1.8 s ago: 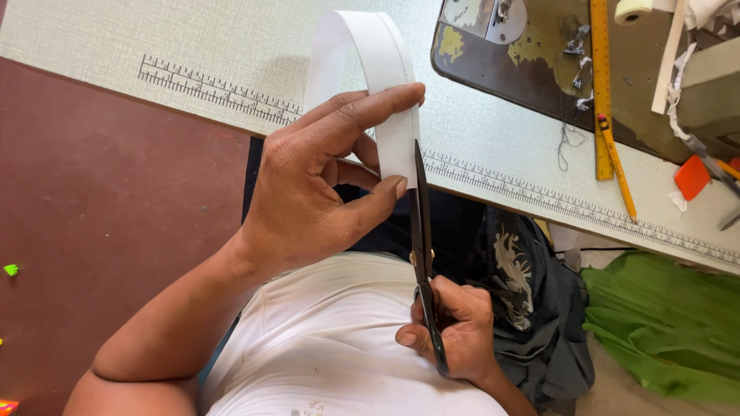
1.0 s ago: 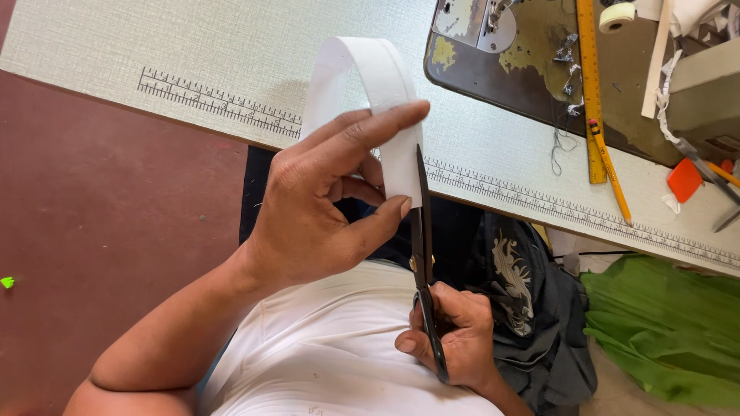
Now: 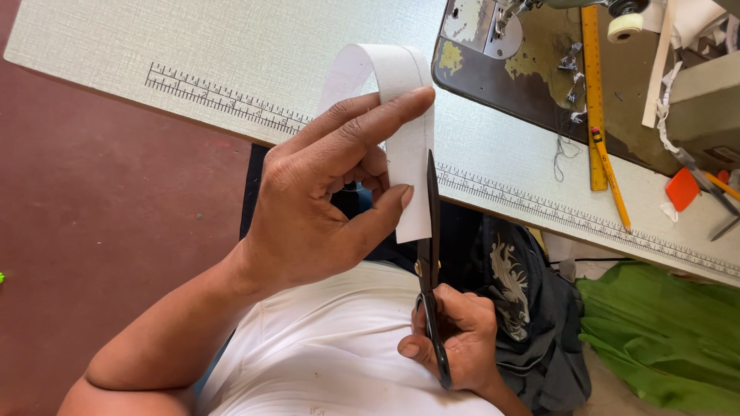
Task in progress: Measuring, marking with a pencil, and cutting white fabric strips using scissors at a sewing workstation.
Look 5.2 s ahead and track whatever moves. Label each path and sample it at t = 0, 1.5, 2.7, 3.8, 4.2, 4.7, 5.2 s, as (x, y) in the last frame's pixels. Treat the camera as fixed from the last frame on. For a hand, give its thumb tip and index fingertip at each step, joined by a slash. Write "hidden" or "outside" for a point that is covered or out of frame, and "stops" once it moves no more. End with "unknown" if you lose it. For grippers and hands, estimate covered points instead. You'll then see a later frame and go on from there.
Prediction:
white fabric strip: (399, 67) (406, 79) (390, 50) (413, 100) (396, 130) (402, 155) (411, 180)
left hand: (404, 183)/(417, 100) (408, 185)/(411, 109) (400, 161)/(397, 72) (417, 204)/(418, 131) (402, 172)/(397, 90) (409, 187)/(406, 102) (420, 206)/(424, 126)
right hand: (404, 346)/(419, 332) (404, 345)/(420, 328) (397, 350)/(418, 334) (398, 342)/(423, 333) (399, 356)/(425, 337) (396, 349)/(434, 335) (396, 341)/(435, 331)

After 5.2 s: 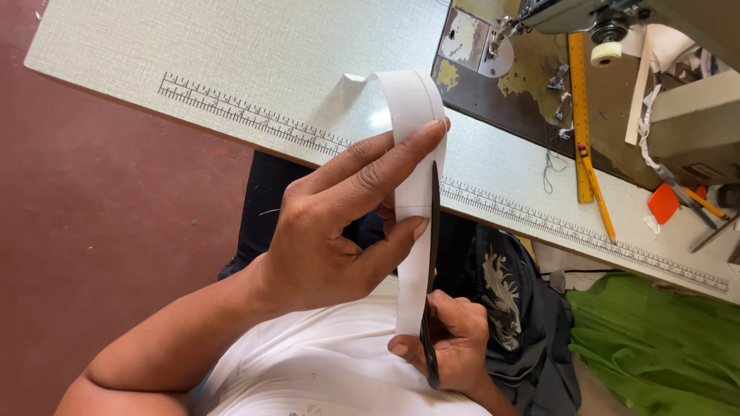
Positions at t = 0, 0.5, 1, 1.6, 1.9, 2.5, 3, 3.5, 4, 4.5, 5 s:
white fabric strip: (414, 187) (410, 158) (414, 178) (414, 157) (415, 165) (420, 178) (413, 163) (417, 178) (421, 197) (415, 221) (426, 248)
large black tailor scissors: (431, 273) (429, 275) (431, 275) (428, 279) (430, 277) (433, 275) (427, 278) (431, 277) (438, 264) (431, 262) (440, 245)
left hand: (421, 211)/(427, 138) (407, 175)/(402, 103) (414, 194)/(409, 120) (407, 168)/(403, 85) (410, 184)/(402, 109) (414, 202)/(412, 130) (411, 170)/(399, 91) (416, 189)/(410, 116) (420, 205)/(413, 133) (408, 171)/(400, 90) (421, 198)/(411, 125)
right hand: (394, 343)/(431, 336) (395, 352)/(433, 338) (395, 351)/(425, 335) (394, 349)/(427, 338) (393, 351)/(433, 337) (397, 351)/(432, 336) (394, 348)/(432, 338) (395, 351)/(420, 331) (390, 341)/(415, 331) (384, 341)/(405, 327) (385, 333)/(415, 331)

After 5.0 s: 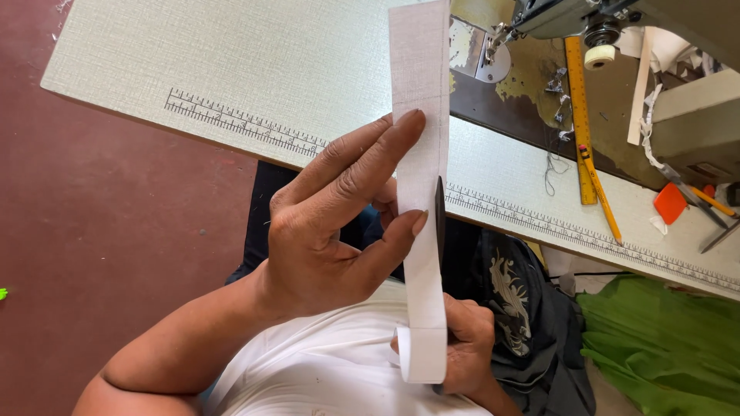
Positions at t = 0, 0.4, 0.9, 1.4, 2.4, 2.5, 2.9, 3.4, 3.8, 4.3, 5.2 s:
white fabric strip: (422, 252) (427, 271) (416, 285) (424, 314) (417, 271) (417, 270) (419, 269) (429, 275) (435, 285) (440, 284) (377, 122)
large black tailor scissors: (442, 248) (443, 245) (434, 236) (439, 229) (436, 289) (436, 288) (434, 285) (444, 278) (448, 277) (447, 273) (518, 210)
left hand: (417, 203)/(403, 132) (423, 218)/(410, 144) (409, 183)/(405, 118) (418, 206)/(414, 136) (417, 211)/(420, 149) (420, 212)/(418, 147) (419, 212)/(417, 148) (428, 225)/(428, 166) (429, 234)/(432, 164) (437, 240)/(430, 157) (377, 35)/(337, 48)
right hand: (389, 338)/(419, 335) (389, 334)/(425, 333) (399, 332)/(440, 339) (396, 340)/(429, 333) (399, 338)/(422, 337) (398, 339)/(421, 337) (396, 334)/(417, 334) (397, 331)/(418, 329) (403, 338)/(429, 332) (404, 335)/(431, 331) (476, 270)/(503, 274)

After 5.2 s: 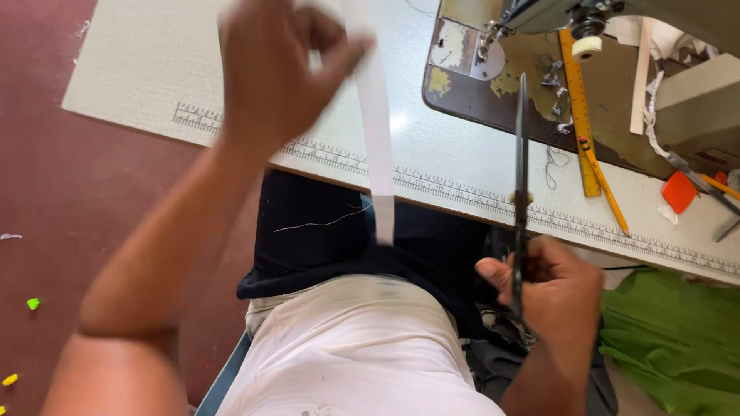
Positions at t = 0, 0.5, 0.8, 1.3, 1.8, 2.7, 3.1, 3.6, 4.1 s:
white fabric strip: (375, 121) (284, 98) (290, 82) (373, 172) (358, 144) (335, 138) (302, 135) (270, 143) (288, 122)
large black tailor scissors: (520, 202) (559, 173) (565, 152) (563, 141) stops
left hand: (370, 37)/(332, 51) (303, 124)/(292, 73) (295, 171)/(297, 125) (357, 173)/(369, 143) (269, 110)/(261, 93) (234, 113)/(231, 107) (205, 109)/(187, 106) (154, 148)/(146, 130) (184, 108)/(187, 113)
right hand: (480, 264)/(508, 267) (536, 229)/(585, 231) (550, 220)/(583, 210) (394, 257)/(422, 127) (453, 174)/(444, 168) (427, 150)/(421, 142) (397, 145)/(400, 128) (372, 140)/(382, 125) (393, 135)/(395, 135)

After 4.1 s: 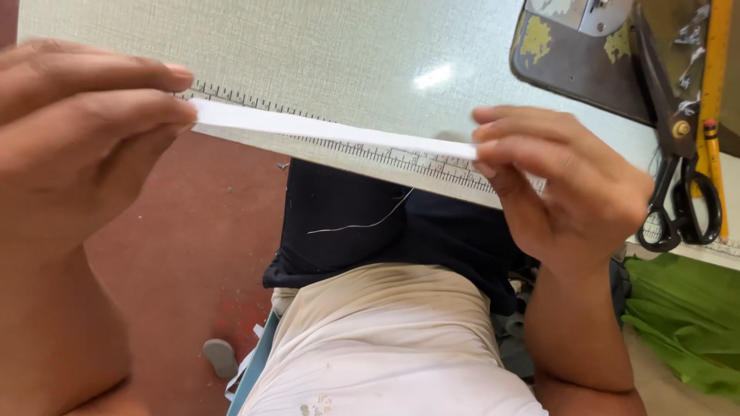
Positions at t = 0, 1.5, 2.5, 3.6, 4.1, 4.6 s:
white fabric strip: (333, 131) (336, 134) (342, 184) (407, 146) (405, 132) (414, 115)
left hand: (185, 106)/(191, 111) (253, 153)/(231, 107) (261, 140)/(211, 108) (296, 35)/(262, 59) unknown
right hand: (482, 155)/(483, 151) (449, 185)/(441, 187) (447, 227)/(441, 233) (482, 252)/(481, 216) (478, 244)/(492, 218) (465, 245)/(462, 236)

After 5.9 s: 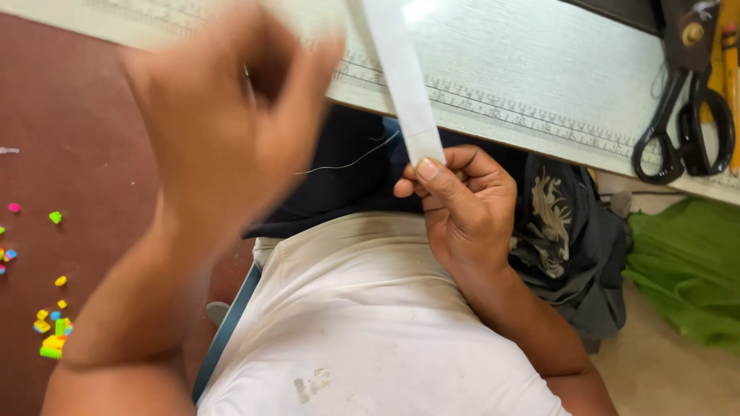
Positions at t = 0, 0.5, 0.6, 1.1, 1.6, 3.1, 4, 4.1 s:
white fabric strip: (399, 58) (390, 80) (388, 82) (391, 93) (390, 64) (396, 83) stops
large black tailor scissors: (690, 37) (690, 37) (690, 37) (690, 37) (687, 35) (461, 218) stops
left hand: (331, 28)/(287, 95) (408, 149)/(400, 162) (404, 147)/(397, 163) (403, 149)/(396, 162) (399, 122)/(371, 147) (409, 142)/(401, 154) stops
right hand: (426, 166)/(431, 167) (417, 178)/(418, 176) (413, 180)/(417, 177) (418, 187)/(420, 178) (660, 126)/(716, 81) (481, 318)/(478, 306) (466, 322)/(478, 307) (465, 319)/(478, 308)

